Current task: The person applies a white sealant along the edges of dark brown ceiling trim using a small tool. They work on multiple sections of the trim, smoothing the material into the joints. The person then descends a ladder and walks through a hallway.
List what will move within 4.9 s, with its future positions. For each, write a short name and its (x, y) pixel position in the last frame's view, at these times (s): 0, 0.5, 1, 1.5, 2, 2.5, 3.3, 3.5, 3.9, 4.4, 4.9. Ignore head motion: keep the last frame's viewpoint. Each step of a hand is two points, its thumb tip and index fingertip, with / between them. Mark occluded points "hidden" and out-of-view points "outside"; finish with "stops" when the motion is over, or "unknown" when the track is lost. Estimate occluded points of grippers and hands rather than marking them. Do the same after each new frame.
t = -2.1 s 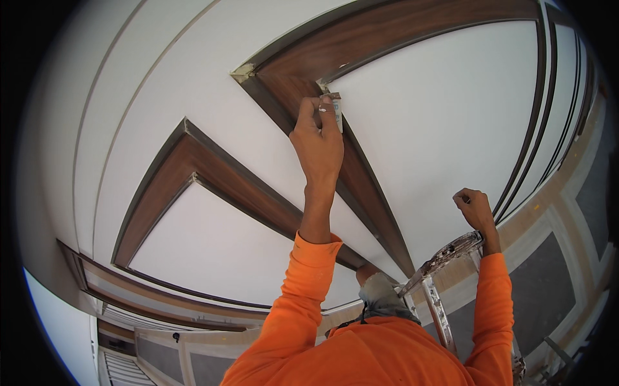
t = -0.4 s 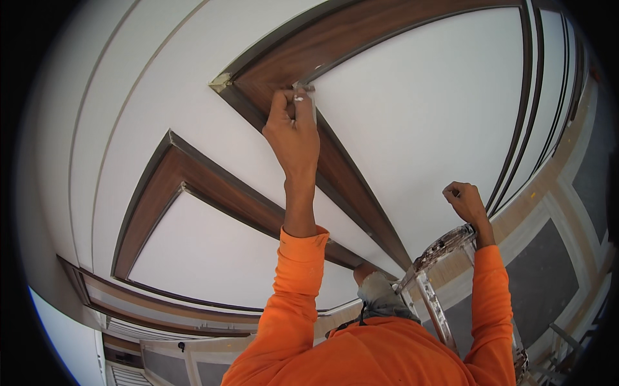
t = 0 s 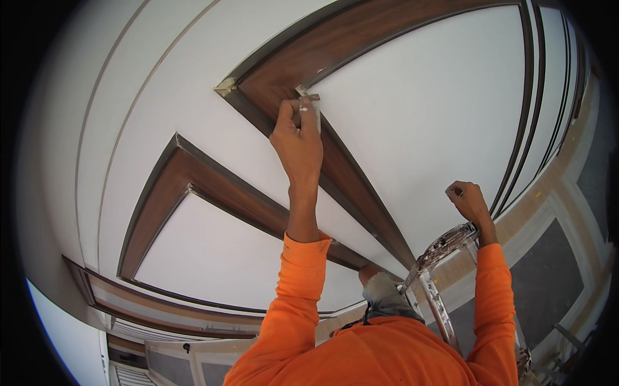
small folded piece of sandpaper: (314, 108) (310, 108) (305, 104) (306, 116) (308, 99) (307, 112) (321, 160) (302, 186) (320, 224) (312, 233) (336, 89)
left hand: (304, 96)/(310, 107) (301, 99)/(307, 109) (298, 97)/(304, 104) (300, 109)/(304, 119) (303, 95)/(307, 107) (299, 101)/(302, 113) (317, 144)/(321, 158) (296, 175)/(300, 178) (311, 218)/(305, 209) (289, 215)/(298, 215) (370, 277)/(373, 271)
right hand: (450, 192)/(451, 191) (450, 193)/(450, 192) (446, 192)/(447, 192) (449, 192)/(449, 191) (450, 193)/(449, 192) (449, 192)/(449, 192) (449, 188)/(450, 187) (453, 177)/(453, 178) (409, 183)/(407, 171) (312, 213)/(316, 207) (328, 89)/(336, 85)

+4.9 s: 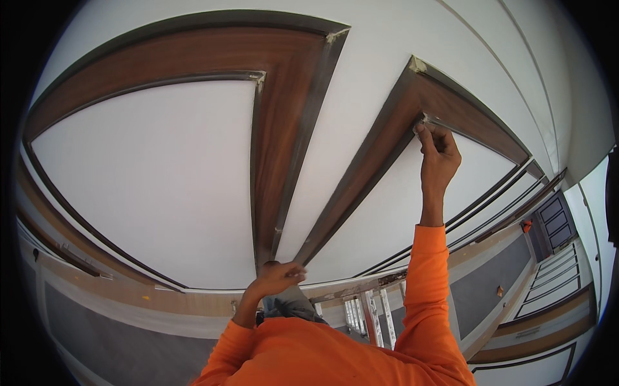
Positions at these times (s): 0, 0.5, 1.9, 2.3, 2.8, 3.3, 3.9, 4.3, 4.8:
small folded piece of sandpaper: (425, 130) (442, 137) (435, 128) (427, 141) (445, 131) (467, 135) (423, 133) (437, 138) (424, 132)
left hand: (301, 277)/(303, 272) (232, 355)/(229, 353) (232, 326)/(234, 326) (226, 316)/(228, 315) (231, 309)/(232, 308) (231, 313)/(233, 313) (247, 201)/(261, 178) (363, 86)/(377, 73) (424, 77)/(440, 73)
right hand: (422, 127)/(424, 127) (430, 120)/(435, 127) (425, 113)/(433, 119) (420, 133)/(424, 135) (437, 117)/(442, 117) (456, 116)/(457, 117) (420, 121)/(423, 118) (432, 123)/(437, 121) (424, 125)/(427, 121)

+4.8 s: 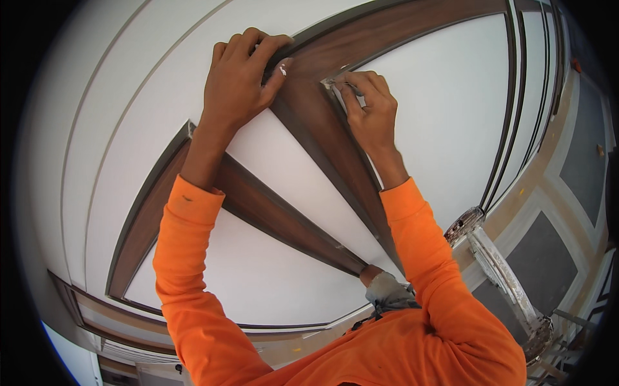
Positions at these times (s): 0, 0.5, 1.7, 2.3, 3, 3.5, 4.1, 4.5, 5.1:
small folded piece of sandpaper: (350, 89) (362, 86) (340, 98) (332, 104) (338, 90) (347, 93) (343, 98) (299, 97) (339, 98)
left hand: (281, 61)/(285, 42) (279, 54)/(286, 38) (275, 52)/(279, 38) (269, 55)/(270, 39) (280, 53)/(277, 39) (279, 56)/(275, 40) (277, 57)/(274, 40) (275, 57)/(269, 41) (282, 56)/(275, 39)
right hand: (343, 84)/(340, 78) (350, 80)/(347, 74) (341, 87)/(340, 87) (324, 102)/(331, 91) (340, 92)/(341, 86) (335, 85)/(333, 78) (336, 90)/(339, 87) (312, 101)/(314, 94) (333, 91)/(336, 88)

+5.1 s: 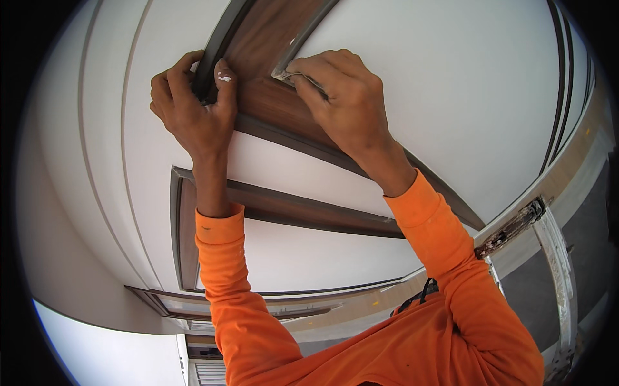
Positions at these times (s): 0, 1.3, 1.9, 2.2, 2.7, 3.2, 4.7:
small folded piece of sandpaper: (308, 82) (308, 77) (327, 82) (331, 81) (284, 110) (385, 127) (318, 166)
left hand: (223, 63)/(202, 53) (228, 61)/(204, 51) (229, 63)/(205, 54) (227, 64)/(204, 56) (225, 64)/(201, 56) (209, 68)/(190, 62) (306, 169)/(302, 165)
right hand: (297, 77)/(298, 72) (301, 74)/(298, 71) (300, 78)/(298, 75) (304, 71)/(301, 63) (274, 108)/(273, 104) (371, 126)/(371, 118) (333, 154)/(327, 145)

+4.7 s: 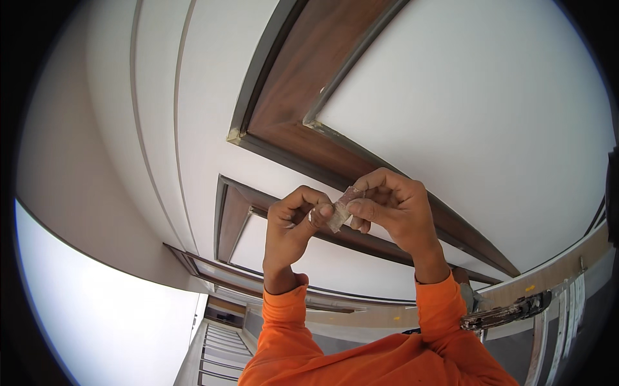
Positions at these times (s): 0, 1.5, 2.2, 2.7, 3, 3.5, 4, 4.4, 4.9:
small folded piece of sandpaper: (339, 210) (328, 193) (365, 139) (359, 115) (353, 117) (362, 112) (369, 107) (340, 128) (351, 119)
left hand: (329, 211)/(329, 203) (321, 195)/(311, 184) (238, 195)/(226, 174) (246, 121)/(233, 114) (249, 123)/(237, 119) (252, 121)/(236, 118) (254, 120)/(244, 117) (255, 120)/(244, 117) (258, 117)/(248, 116)
right hand: (353, 205)/(352, 192) (331, 204)/(337, 184) (357, 135)/(347, 130) (347, 111)/(342, 103) (343, 112)/(343, 101) (347, 107)/(344, 100) (353, 102)/(351, 95) (322, 118)/(319, 111) (337, 113)/(335, 107)

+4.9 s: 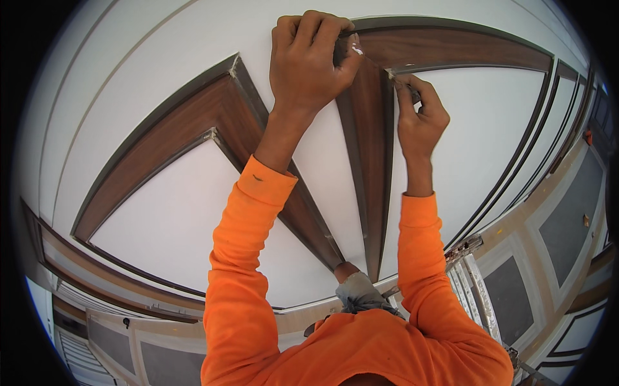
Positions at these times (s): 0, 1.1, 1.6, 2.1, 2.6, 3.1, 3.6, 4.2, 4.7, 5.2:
small folded piece of sandpaper: (411, 92) hidden (431, 113) (399, 107) (394, 92) (401, 93) (396, 94) (395, 89) stops
left hand: (346, 38)/(348, 30) (373, 42)/(351, 27) (346, 36)/(346, 27) (322, 41)/(325, 28) (331, 36)/(323, 25) (335, 37)/(326, 24) (330, 38)/(321, 27) (336, 37)/(327, 25) (329, 38)/(319, 28) (329, 38)/(320, 27)
right hand: (402, 83)/(403, 78) (417, 76)/(418, 72) (421, 106)/(421, 101) (395, 100)/(398, 93) (391, 91)/(399, 80) (397, 88)/(400, 83) (394, 97)/(395, 85) (393, 93)/(395, 84) (393, 91)/(392, 82) (391, 89)/(397, 80)

